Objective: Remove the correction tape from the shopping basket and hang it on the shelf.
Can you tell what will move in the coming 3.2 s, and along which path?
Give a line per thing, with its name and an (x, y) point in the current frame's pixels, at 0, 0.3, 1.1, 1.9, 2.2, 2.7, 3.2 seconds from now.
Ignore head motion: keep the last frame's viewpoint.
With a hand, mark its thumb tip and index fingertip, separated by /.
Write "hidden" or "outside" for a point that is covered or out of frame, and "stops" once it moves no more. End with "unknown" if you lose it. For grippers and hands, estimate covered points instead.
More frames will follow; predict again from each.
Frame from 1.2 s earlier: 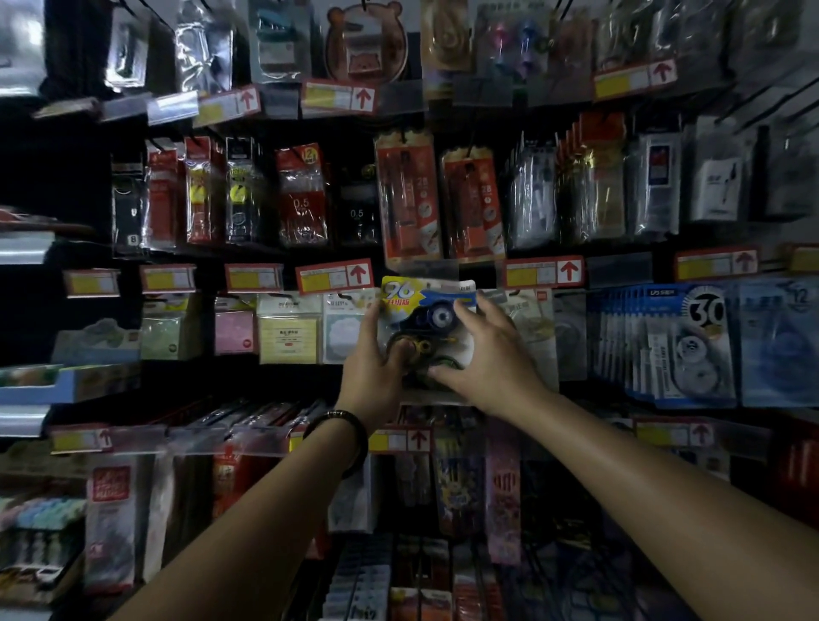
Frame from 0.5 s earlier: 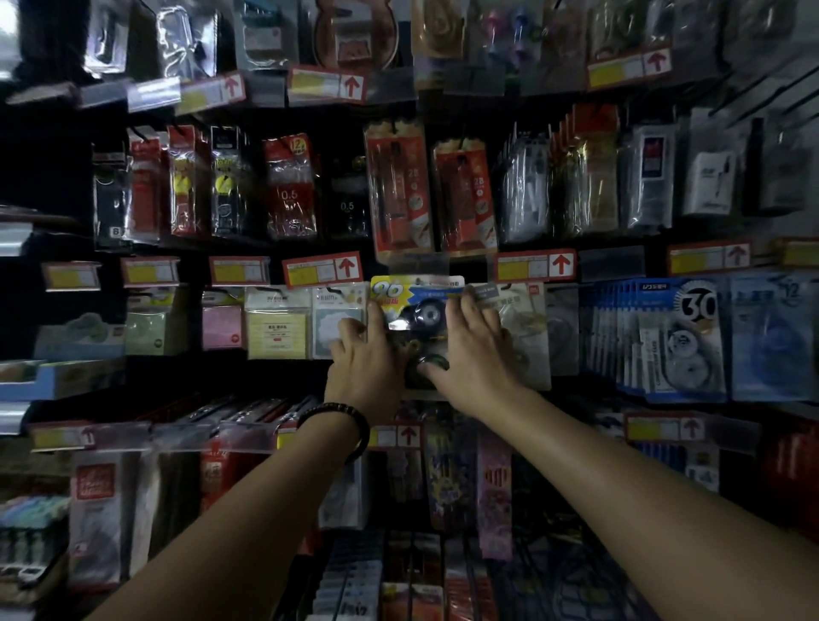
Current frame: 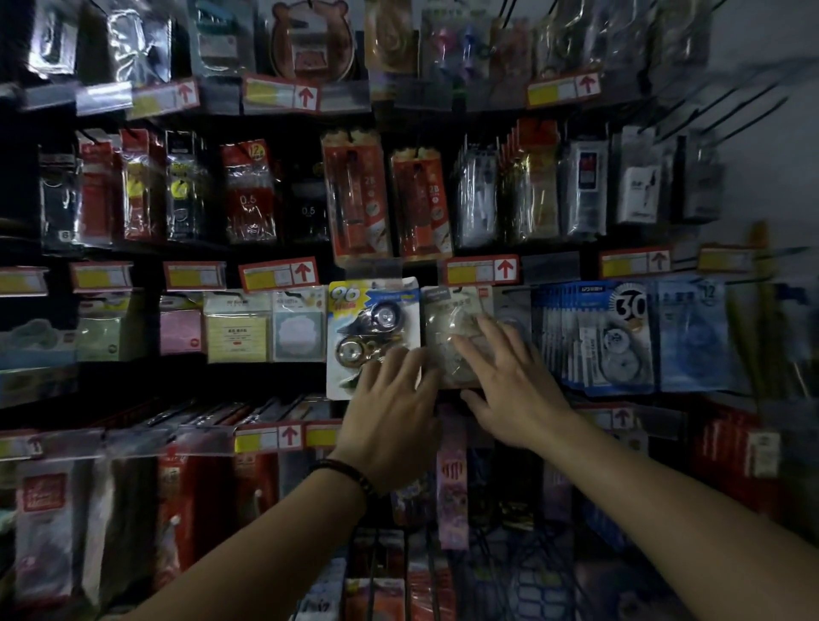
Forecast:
left hand: (440, 421)/(435, 373) (442, 413)/(439, 359) (450, 430)/(449, 385) (618, 395)/(591, 347) (619, 374)/(580, 340) (589, 380)/(575, 343) (657, 394)/(638, 346)
right hand: (459, 392)/(457, 330) (443, 382)/(452, 328) (466, 373)/(465, 328) (614, 372)/(614, 326) (600, 353)/(599, 322) (608, 356)/(602, 323) (678, 370)/(690, 323)

